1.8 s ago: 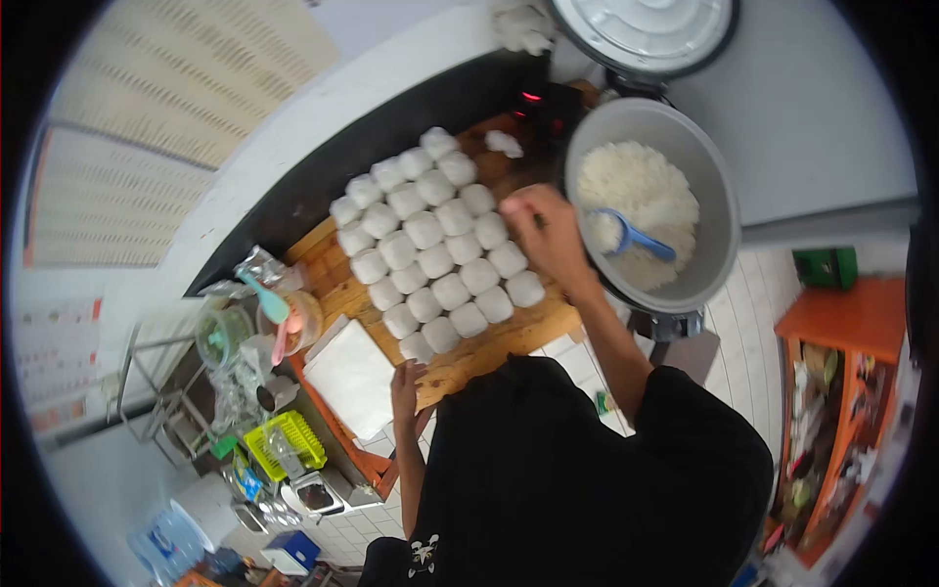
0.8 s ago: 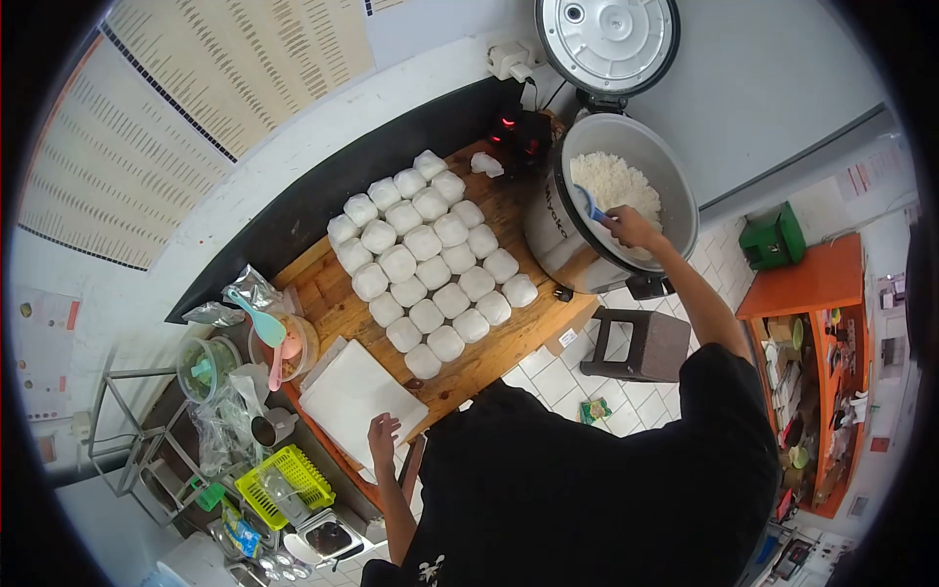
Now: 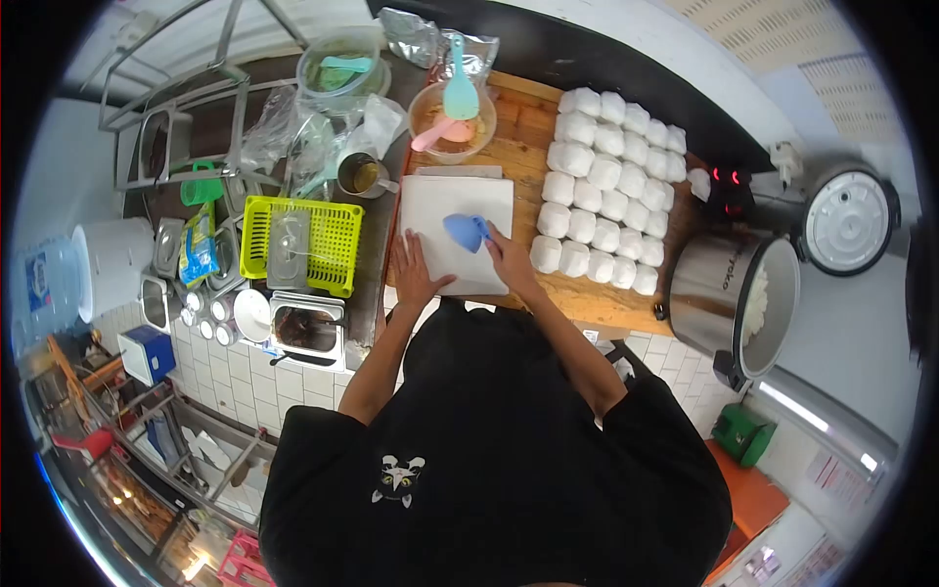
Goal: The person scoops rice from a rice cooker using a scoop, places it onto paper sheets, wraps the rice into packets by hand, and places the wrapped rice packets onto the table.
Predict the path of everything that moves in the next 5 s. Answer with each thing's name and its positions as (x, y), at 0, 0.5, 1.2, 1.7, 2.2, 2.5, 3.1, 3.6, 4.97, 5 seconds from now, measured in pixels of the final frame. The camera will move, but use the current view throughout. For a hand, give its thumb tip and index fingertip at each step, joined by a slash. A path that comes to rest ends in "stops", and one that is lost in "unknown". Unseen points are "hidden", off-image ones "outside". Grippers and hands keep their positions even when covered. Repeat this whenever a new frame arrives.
blue plastic rice scoop: (467, 232) (468, 230) (771, 299) (746, 277) (752, 287) (740, 286) (761, 292) (740, 286) hidden hidden
left hand: (454, 277)/(414, 233) (454, 278)/(412, 233) (479, 283)/(425, 259) (474, 281)/(422, 256) (474, 283)/(421, 257) (474, 281)/(420, 256) (468, 280)/(421, 257) (451, 272)/(428, 262) (431, 281)/(426, 280) (429, 280)/(424, 279)
right hand: (488, 245)/(486, 218) (504, 253)/(493, 229) (769, 314)/(766, 315) (745, 292)/(741, 293) (747, 316)/(751, 307) (734, 306)/(732, 307) (759, 312)/(748, 314) (732, 302)/(731, 302) (490, 278)/(487, 283) (492, 279)/(491, 282)

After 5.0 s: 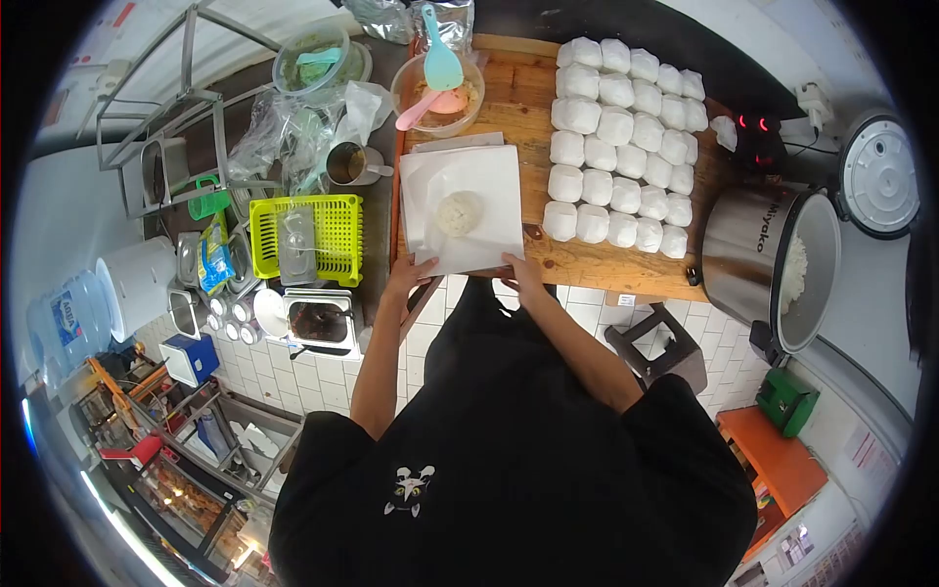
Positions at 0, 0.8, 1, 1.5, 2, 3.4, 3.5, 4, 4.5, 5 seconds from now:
white paper rice wrapper: (462, 210) (461, 218) (457, 219) (453, 231) (456, 242) (458, 228) (459, 225) (458, 232) (457, 227) (470, 247)
left hand: (436, 260)/(433, 258) (416, 213)/(409, 183) (421, 191)/(425, 170) (433, 204)/(435, 199) (454, 281)/(455, 268) (434, 232)/(432, 220) (437, 230)/(430, 219) (438, 239)/(437, 236) (439, 233)/(432, 219) (455, 243)/(457, 229)
right hand: (503, 253)/(504, 256) (511, 190)/(507, 169) (488, 175)/(472, 162) (467, 197)/(454, 192) (467, 272)/(455, 231) (483, 218)/(489, 213) (482, 218)/(488, 211) (481, 230)/(481, 223) (480, 213)/(473, 204) (494, 243)/(486, 231)

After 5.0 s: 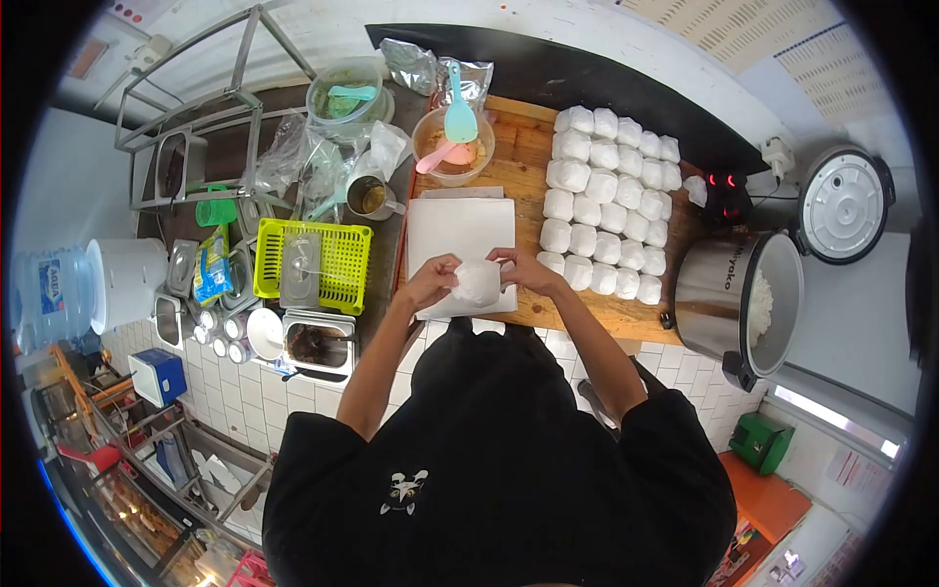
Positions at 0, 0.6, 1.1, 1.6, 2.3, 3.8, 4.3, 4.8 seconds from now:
blue plastic rice scoop: hidden hidden (745, 321) (745, 321) (745, 321) (479, 252) (517, 241) (794, 306)
white paper rice wrapper: (475, 283) (556, 220) (602, 238) (676, 215) (669, 205) stops
left hand: (461, 279)/(463, 267) (581, 234)/(547, 204) (630, 264)/(612, 230) (593, 243)/(582, 241) (559, 281)/(550, 281) (465, 302)/(427, 262) (468, 299)/(424, 266) (496, 294)/(445, 291)
right hand: (497, 281)/(489, 271) (597, 219)/(579, 207) (650, 242)/(621, 223) (678, 210)/(688, 217) (780, 279)/(780, 279) (492, 264)/(493, 244) (544, 272)/(550, 245) (791, 326)/(789, 329)

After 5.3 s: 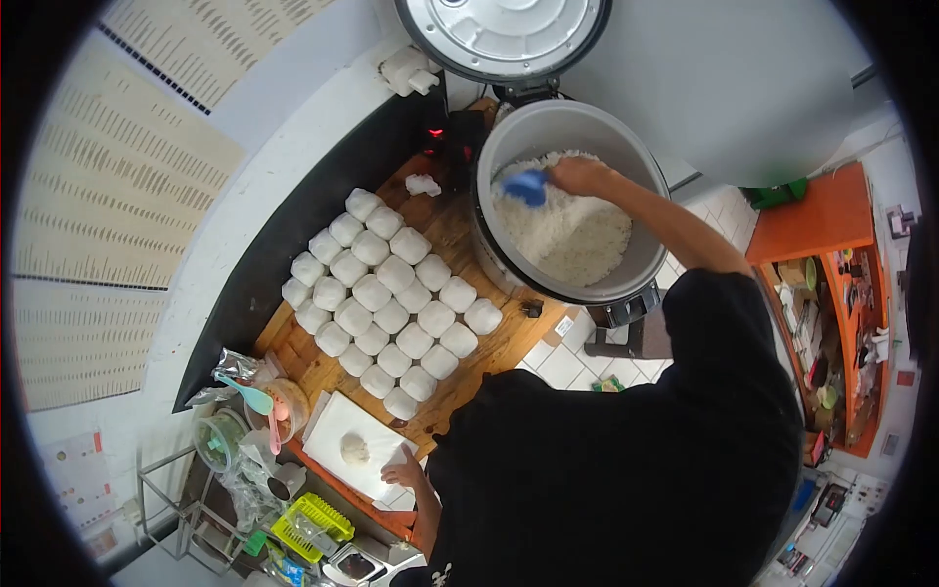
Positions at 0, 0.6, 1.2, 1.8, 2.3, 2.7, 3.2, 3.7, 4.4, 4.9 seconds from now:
blue plastic rice scoop: (525, 186) (553, 184) (540, 240) (530, 252) (542, 228) (536, 259) (542, 261) (541, 241) (564, 260) (564, 260)
left hand: (402, 443)/(379, 472) (403, 441)/(379, 471) (403, 443)/(381, 473) (401, 442)/(378, 472) (402, 444)/(379, 472) (396, 451)/(378, 453) (383, 462)/(381, 475) (383, 468)/(380, 471) (358, 473)/(357, 480) (379, 494)/(375, 490)
right hand: (555, 181)/(558, 182) (582, 183)/(582, 180) (576, 243)/(570, 238) (567, 255)/(565, 254) (575, 223)/(580, 233) (561, 261)/(569, 258) (567, 261)/(573, 257) (568, 235)/(573, 234) (379, 458)/(397, 467) (414, 458)/(423, 447)

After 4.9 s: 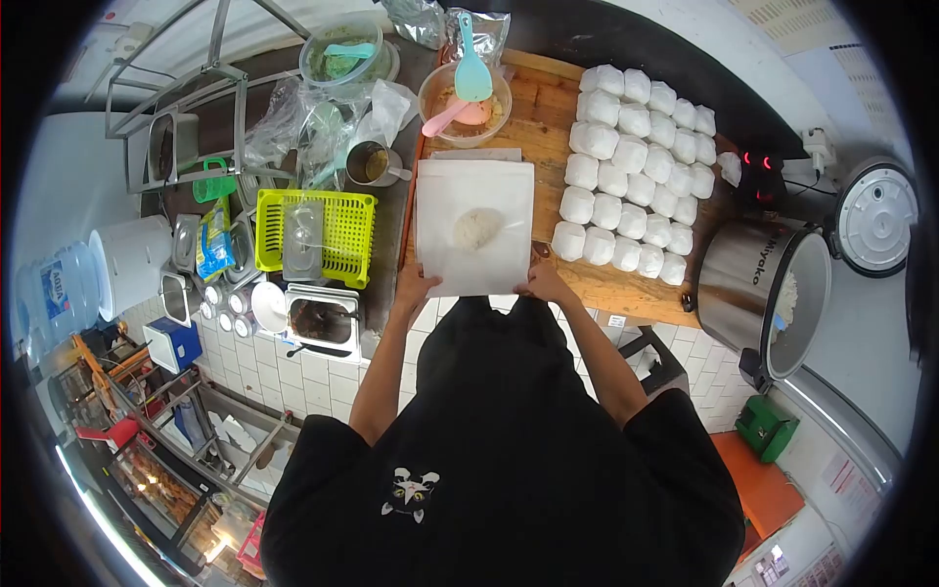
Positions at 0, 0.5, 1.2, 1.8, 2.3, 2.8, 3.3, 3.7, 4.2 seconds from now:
white paper rice wrapper: (474, 227) (474, 228) (468, 249) (470, 254) (468, 241) (471, 237) (473, 233) (475, 235) (476, 243)
left hand: (442, 281)/(434, 271) (431, 206)/(434, 180) (444, 250)/(444, 242) (461, 244)/(459, 241) (431, 255)/(437, 230) (442, 240)/(441, 226) (448, 232)/(445, 230) (445, 250)/(446, 235) (457, 246)/(456, 232)
right hand: (515, 288)/(528, 288) (524, 199)/(525, 180) (499, 247)/(472, 224) (480, 264)/(479, 237) (482, 222)/(497, 218) (500, 233)/(502, 223) (496, 228)/(498, 221) (507, 245)/(500, 232) (496, 238)/(491, 226)

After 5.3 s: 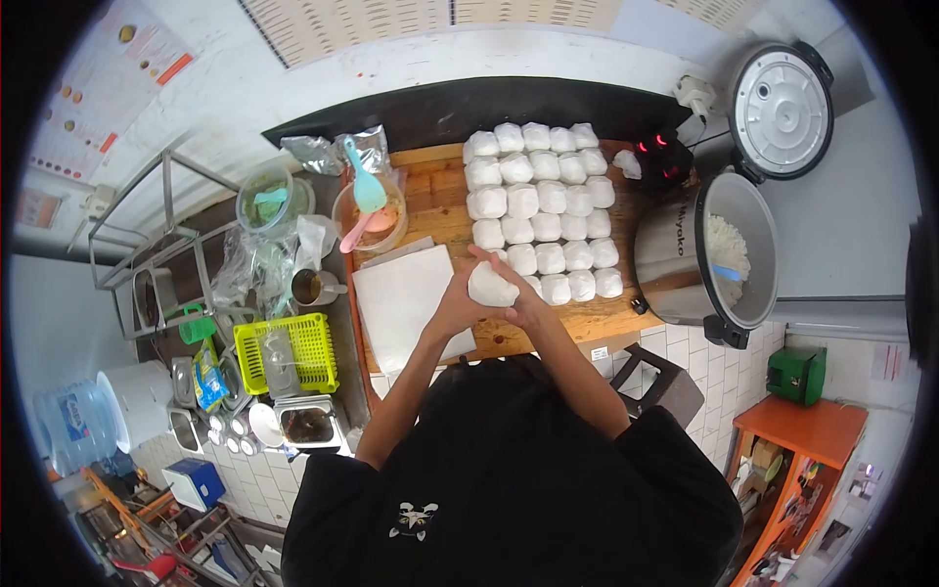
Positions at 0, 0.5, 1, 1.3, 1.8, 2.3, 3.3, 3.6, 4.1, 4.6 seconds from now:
blue plastic rice scoop: (725, 273) (725, 273) (725, 273) (707, 255) (608, 246) (394, 314) (748, 244) (721, 260) (725, 246) (715, 254)
white paper rice wrapper: (491, 285) (491, 230) (488, 210) stops
left hand: (513, 313)/(503, 270) (507, 226)/(474, 223) (496, 219)/(460, 219) (459, 284)/(433, 279) (432, 349)/(390, 331) unknown
right hand: (499, 251)/(473, 250) (608, 274)/(600, 273) (730, 257)/(731, 249) (714, 267)/(716, 269) (614, 287)/(608, 267) (430, 317)/(411, 304) (751, 261)/(750, 260) (726, 278)/(726, 279) (729, 273)/(730, 267) (716, 271)/(716, 275)

